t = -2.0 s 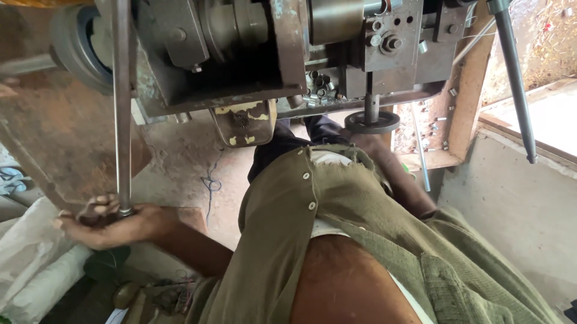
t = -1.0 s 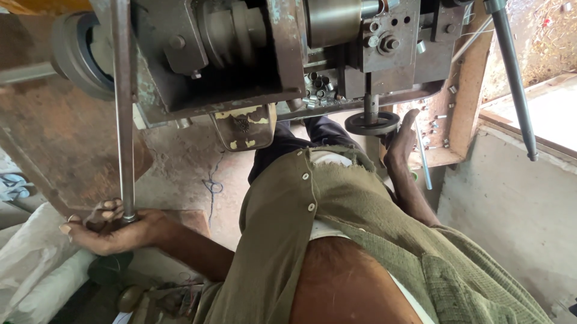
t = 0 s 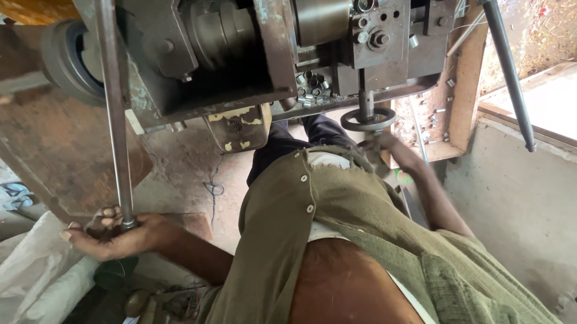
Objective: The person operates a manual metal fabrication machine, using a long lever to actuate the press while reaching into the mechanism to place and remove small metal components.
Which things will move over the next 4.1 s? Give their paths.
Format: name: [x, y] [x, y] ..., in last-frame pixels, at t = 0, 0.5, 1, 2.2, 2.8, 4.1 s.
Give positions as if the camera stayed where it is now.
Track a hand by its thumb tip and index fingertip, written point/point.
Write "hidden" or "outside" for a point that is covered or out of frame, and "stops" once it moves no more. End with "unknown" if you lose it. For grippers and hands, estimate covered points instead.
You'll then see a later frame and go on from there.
long steel lever: [115, 110] [115, 110] [113, 111] [123, 122] [115, 126] [116, 117]
left hand: [102, 228]/[71, 230] [99, 232]/[61, 229] [109, 225]/[69, 234] [105, 209]/[68, 230] [108, 216]/[76, 245] [108, 216]/[74, 231]
right hand: [375, 141]/[365, 142] [349, 132]/[347, 126] [362, 127]/[355, 130] [362, 119]/[358, 119] [353, 124]/[345, 119] [413, 105]/[379, 119]

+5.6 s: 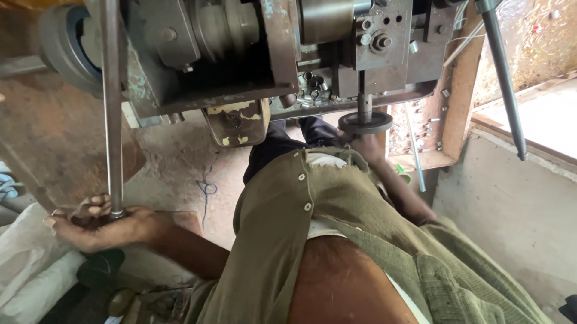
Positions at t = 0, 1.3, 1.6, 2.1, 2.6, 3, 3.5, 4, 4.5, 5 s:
long steel lever: [113, 106] [119, 107] [117, 106] [113, 105] [120, 103] [121, 106] [119, 109] [134, 125] [153, 142] [150, 155]
black handwheel: [365, 121] [367, 124] [366, 121] [367, 122] [367, 124] [368, 125] [365, 126] [341, 147] [292, 198] [285, 226]
left hand: [100, 217]/[52, 221] [107, 205]/[63, 219] [114, 199]/[69, 224] [114, 199]/[58, 224] [112, 198]/[63, 222] [112, 195]/[66, 221] [101, 218]/[69, 222] [107, 208]/[81, 218] [139, 199]/[137, 195] [177, 171]/[156, 157]
right hand: [350, 130]/[349, 124] [358, 122]/[354, 119] [347, 141]/[342, 139] [360, 140]/[353, 142] [396, 118]/[378, 120] [415, 110]/[384, 116] [352, 130]/[356, 126] [349, 128]/[347, 130] [365, 113]/[366, 113] [361, 108]/[358, 107]

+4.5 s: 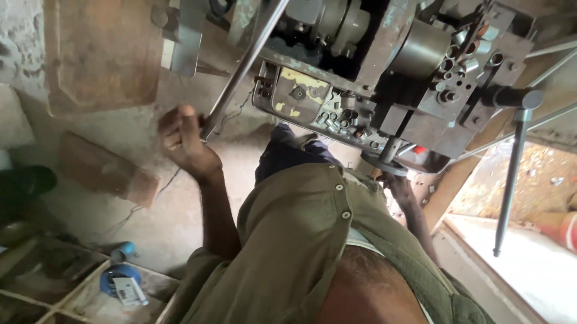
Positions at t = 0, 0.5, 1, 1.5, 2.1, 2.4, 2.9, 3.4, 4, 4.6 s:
long steel lever: [243, 68] [255, 70] [262, 81] [240, 95] [102, 186] outside outside outside outside outside
black handwheel: [384, 163] [375, 165] [434, 143] stops
left hand: [188, 110]/[184, 107] [247, 104]/[237, 82] [251, 103]/[246, 88] [240, 107]/[227, 89] [135, 222]/[112, 212] [181, 248]/[166, 243] outside outside [234, 189]/[240, 196] [279, 57]/[255, 59]
right hand: [384, 167]/[382, 169] [382, 161]/[377, 161] [385, 172]/[380, 176] [372, 197]/[373, 194] [364, 206]/[363, 201] [362, 207]/[360, 202] [359, 209]/[359, 207] [359, 203]/[359, 209] [380, 204]/[372, 209] [454, 127]/[465, 120]

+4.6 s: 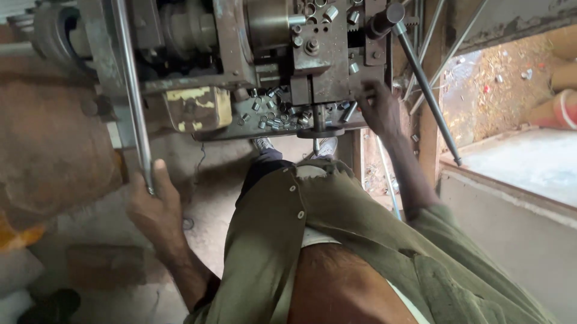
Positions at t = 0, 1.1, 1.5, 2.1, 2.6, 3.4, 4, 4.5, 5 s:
long steel lever: [133, 95] [136, 114] [145, 129] [156, 142] [153, 144] [141, 124] [134, 126] [140, 149] [122, 148]
left hand: [162, 163]/[150, 173] [175, 188]/[171, 183] [177, 186]/[167, 180] [182, 187]/[171, 184] [180, 191]/[171, 187] [174, 191]/[164, 188] [171, 195]/[159, 192] [169, 194]/[155, 193] [155, 194]/[145, 193]
right hand: [358, 96]/[363, 85] [335, 47]/outside [338, 26]/[333, 3] [317, 26]/[318, 19] [318, 19]/[308, 17] [337, 6]/[346, 0] [335, 42]/[347, 23] [306, 132]/[301, 127] [247, 125]/[247, 86]

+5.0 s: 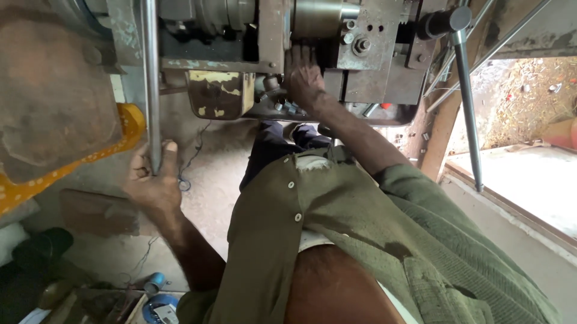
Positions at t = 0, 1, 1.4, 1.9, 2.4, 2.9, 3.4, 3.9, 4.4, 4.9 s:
long steel lever: [152, 86] [157, 56] [159, 63] [140, 64] [131, 77] [108, 64] [104, 34] [83, 24] stops
left hand: [171, 144]/[159, 140] [170, 139]/[164, 133] [169, 134]/[164, 131] [142, 133]/[133, 125] [86, 156]/[96, 145] [45, 179]/[18, 162] [13, 150]/[33, 139] [55, 145]/outside [46, 145]/outside [23, 143]/outside
right hand: [276, 94]/[289, 51] [291, 42]/[290, 24] [288, 116]/[288, 106] [356, 194]/[356, 189] [359, 179]/[354, 179] [318, 146]/[318, 134] [304, 132]/[308, 135] [295, 129]/[290, 130] [333, 139]/[332, 134] [353, 131]/[332, 146]

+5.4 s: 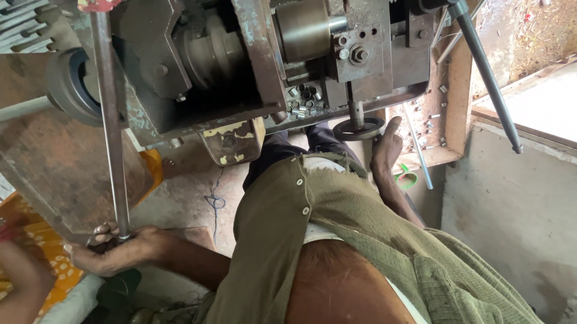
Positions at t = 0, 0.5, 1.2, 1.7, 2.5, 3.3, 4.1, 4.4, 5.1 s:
left hand: [90, 256]/[73, 244] [112, 253]/[71, 252] [72, 253]/[73, 237] [117, 251]/[77, 255] [73, 259]/[64, 242] [70, 254]/[63, 239] [124, 249]/[77, 248] [123, 240]/[91, 254] [77, 255]/[79, 237]
right hand: [399, 121]/[377, 145] [401, 119]/[382, 146] [343, 140]/[344, 143] [337, 146]/[327, 133] [348, 138]/[345, 132] [399, 120]/[382, 146] [373, 139]/[365, 140] [349, 135]/[344, 133] [339, 148]/[337, 138]

